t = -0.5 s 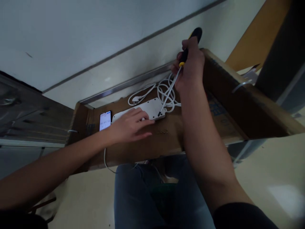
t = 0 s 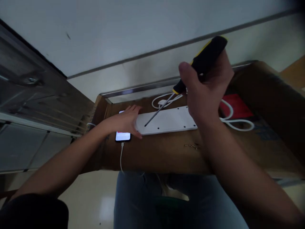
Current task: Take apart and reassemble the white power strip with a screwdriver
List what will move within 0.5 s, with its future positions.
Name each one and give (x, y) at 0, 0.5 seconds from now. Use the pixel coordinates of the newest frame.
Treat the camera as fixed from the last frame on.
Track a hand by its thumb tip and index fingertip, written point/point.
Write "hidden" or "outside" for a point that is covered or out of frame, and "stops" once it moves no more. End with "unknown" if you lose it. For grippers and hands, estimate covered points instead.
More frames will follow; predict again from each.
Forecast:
black and yellow screwdriver: (180, 88) (134, 86)
left hand: (140, 140)/(144, 112) (127, 110)/(136, 107)
right hand: (183, 61)/(194, 66) (121, 77)/(139, 66)

